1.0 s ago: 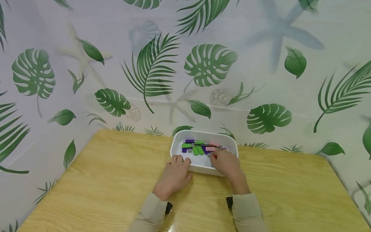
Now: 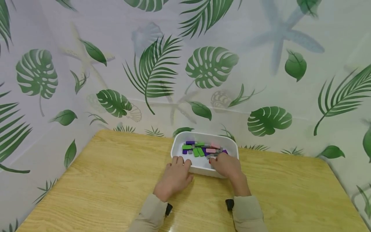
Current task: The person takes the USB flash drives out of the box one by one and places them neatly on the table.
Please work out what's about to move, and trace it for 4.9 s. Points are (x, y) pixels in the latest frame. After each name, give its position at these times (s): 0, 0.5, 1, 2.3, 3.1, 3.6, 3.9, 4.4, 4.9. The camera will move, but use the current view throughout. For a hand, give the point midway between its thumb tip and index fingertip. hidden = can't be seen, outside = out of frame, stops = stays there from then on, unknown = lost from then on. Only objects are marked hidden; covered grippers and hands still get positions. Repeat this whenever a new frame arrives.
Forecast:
red USB flash drive: (212, 159) (213, 157) (213, 156) (214, 148) (218, 170) (219, 188) (217, 194) (219, 198) (220, 202)
right hand: (217, 160) (217, 159) (217, 158) (221, 147) (219, 161) (218, 176) (216, 182) (217, 186) (219, 187)

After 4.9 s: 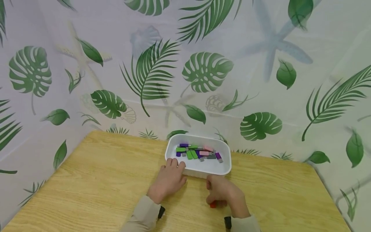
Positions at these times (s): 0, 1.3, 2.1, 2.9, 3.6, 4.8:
right hand: (212, 190) (207, 174) (206, 163) (205, 167) (207, 158) (204, 151)

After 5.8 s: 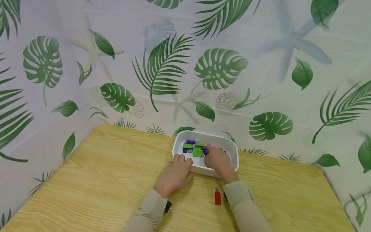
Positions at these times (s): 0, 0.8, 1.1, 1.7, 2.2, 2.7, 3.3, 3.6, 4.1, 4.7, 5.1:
pink USB flash drive: hidden hidden (224, 152) (233, 151) (224, 154) (219, 168) (208, 193) (203, 193) (203, 191) (208, 191) (210, 191)
right hand: (211, 152) (216, 149) (222, 151) (233, 147) (228, 149) (224, 158) (209, 180) (205, 183) (206, 179) (209, 178) (212, 178)

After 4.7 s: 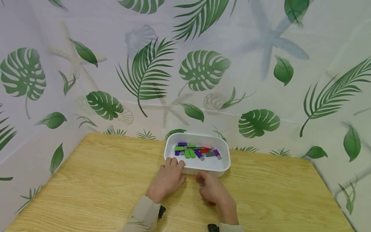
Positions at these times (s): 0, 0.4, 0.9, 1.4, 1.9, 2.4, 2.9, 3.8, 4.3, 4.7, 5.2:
right hand: (203, 180) (205, 180) (208, 180) (208, 181) (207, 174) (208, 159) (203, 153) (194, 152) stops

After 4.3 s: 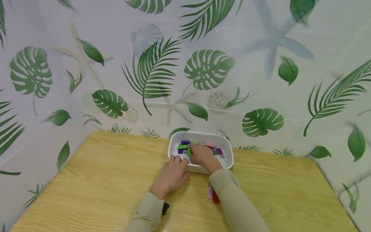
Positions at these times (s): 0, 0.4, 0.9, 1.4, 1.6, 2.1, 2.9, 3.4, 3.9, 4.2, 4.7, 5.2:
green USB flash drive: hidden hidden hidden (198, 149) (203, 152) (205, 153) (205, 152) (207, 154) (204, 157) (205, 157) (204, 158) (203, 180)
right hand: (195, 150) (197, 148) (197, 148) (198, 148) (202, 150) (204, 151) (206, 152) (205, 149) (204, 151) (201, 154) (200, 155) (203, 169)

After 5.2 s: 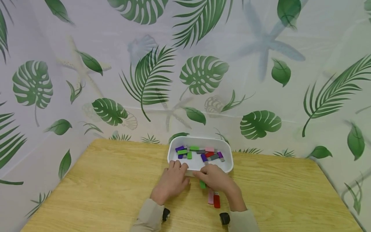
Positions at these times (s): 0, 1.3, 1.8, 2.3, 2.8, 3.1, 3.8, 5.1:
green USB flash drive: (203, 184) (195, 195) (193, 192) (195, 194) (201, 197) (201, 196) (202, 192) (205, 193)
right hand: (203, 172) (194, 182) (196, 186) (198, 185) (202, 185) (203, 187) (203, 189) (203, 179)

